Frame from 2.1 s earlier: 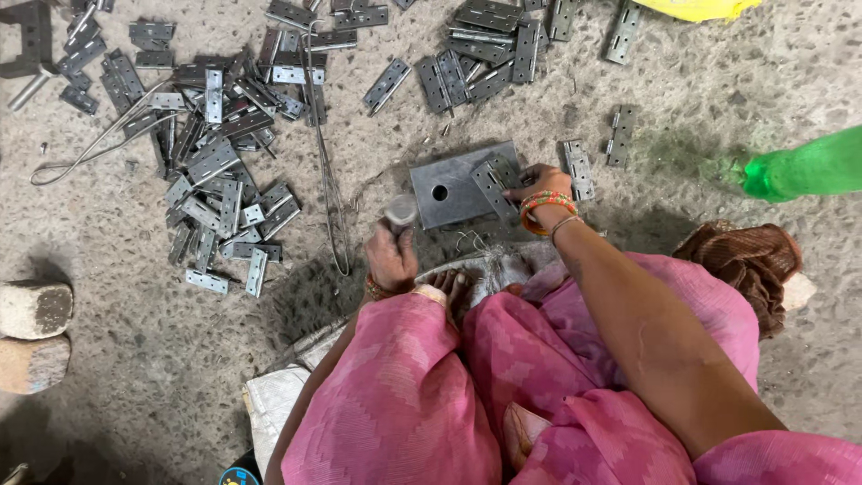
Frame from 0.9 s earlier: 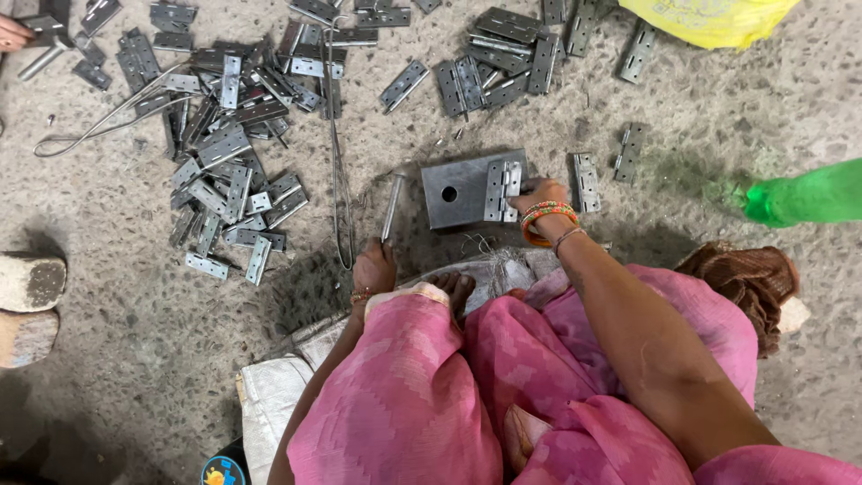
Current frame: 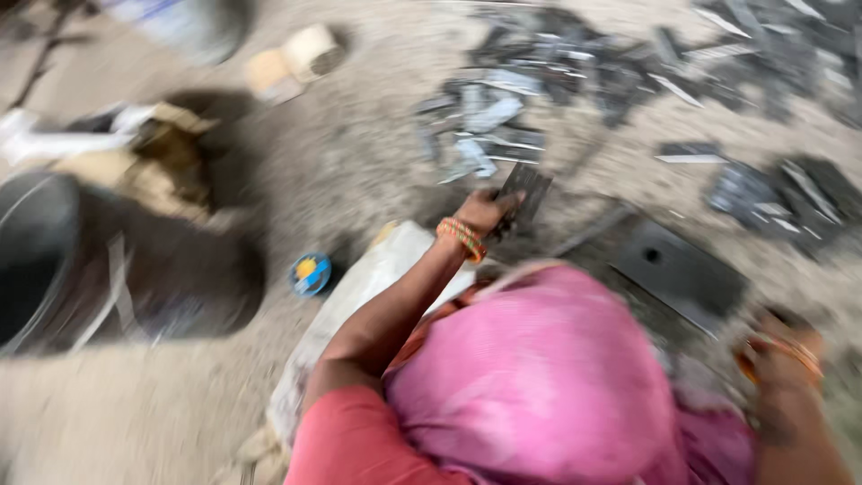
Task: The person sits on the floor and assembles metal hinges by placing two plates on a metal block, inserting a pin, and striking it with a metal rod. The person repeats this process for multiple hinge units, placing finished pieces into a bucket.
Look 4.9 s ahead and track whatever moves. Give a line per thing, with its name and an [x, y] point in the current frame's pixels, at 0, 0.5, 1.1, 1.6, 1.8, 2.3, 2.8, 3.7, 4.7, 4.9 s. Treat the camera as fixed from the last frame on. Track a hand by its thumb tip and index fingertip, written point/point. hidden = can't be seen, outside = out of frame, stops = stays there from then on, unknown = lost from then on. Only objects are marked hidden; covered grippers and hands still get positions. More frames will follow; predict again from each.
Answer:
steel hinge: [523, 197] [198, 156] hidden hidden hidden hidden hidden hidden hidden hidden
steel hinge: [690, 152] [690, 152] [690, 152] [690, 152] [741, 136] [728, 155] outside [748, 268] [714, 273] [704, 281]
left hand: [517, 193]/[512, 204] [110, 120]/[136, 109] [574, 154]/[578, 156] [596, 187]/[603, 181] [598, 164]/[607, 149] [592, 184]/[590, 179] [600, 187]/[604, 169] [622, 295]/[616, 295] [612, 278]/[612, 294] [619, 288]/[615, 297]
right hand: [741, 293]/[734, 304] [756, 271]/[754, 271] [805, 327]/[812, 325] [717, 331]/[725, 325] [711, 341]/[715, 336] [670, 326]/[680, 319] [633, 311]/[642, 307] [652, 292]/[659, 288] [644, 306]/[645, 296] [644, 311]/[645, 303]

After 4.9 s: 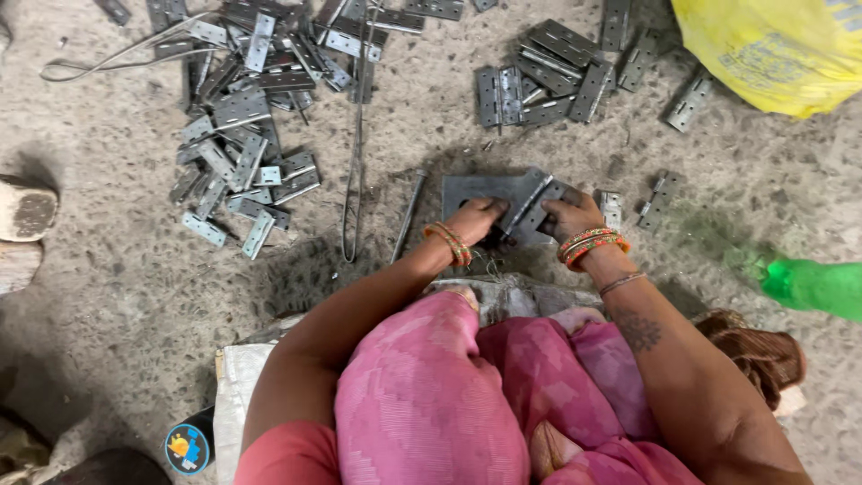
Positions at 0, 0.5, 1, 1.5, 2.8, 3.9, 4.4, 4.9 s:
steel hinge: [531, 206] [532, 218] [528, 217] [533, 222] [522, 214] [532, 221] [535, 227] [540, 229]
steel hinge: [489, 98] [489, 98] [480, 96] [476, 97] [457, 177] [516, 198] [527, 205] [522, 203]
left hand: [512, 200]/[515, 208] [500, 112]/[473, 92] [490, 126]/[452, 97] [462, 118]/[460, 114] [446, 205]/[434, 189] [511, 219]/[492, 208] [505, 213]/[501, 211] [502, 207]/[510, 221]
right hand: [544, 202]/[541, 194] [544, 219]/[544, 205] [539, 219]/[557, 198] [536, 222]/[556, 200] [533, 205]/[539, 190] [526, 193]/[527, 185] [538, 197]/[539, 186] [536, 197]/[535, 173]

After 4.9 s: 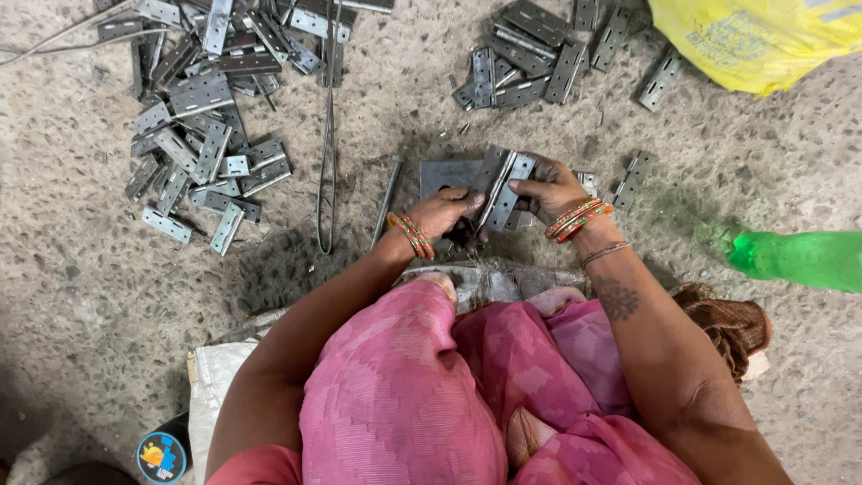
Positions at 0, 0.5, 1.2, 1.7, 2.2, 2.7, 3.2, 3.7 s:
steel hinge: [519, 213] [510, 197] [514, 205] [502, 216] [497, 217] [503, 209] [506, 205] [511, 202]
steel hinge: [500, 187] [481, 188] [503, 188] [488, 199] [483, 198] [492, 194] stops
steel hinge: [482, 77] [482, 77] [482, 77] [475, 75] [442, 91] [385, 75] [431, 171] [419, 121]
left hand: [479, 195]/[487, 208] [472, 193]/[464, 199] [481, 214]/[485, 206] [482, 94]/[457, 83] [430, 116]/[425, 110] [383, 101]/[384, 97] [421, 200]/[413, 185] [422, 160]/[412, 153]
right hand: [511, 183]/[509, 160] [527, 180]/[533, 164] [529, 187]/[530, 171] [514, 208]/[521, 185] [504, 211]/[510, 189] [515, 203]/[518, 182] [520, 198]/[525, 177] [521, 191]/[527, 170]

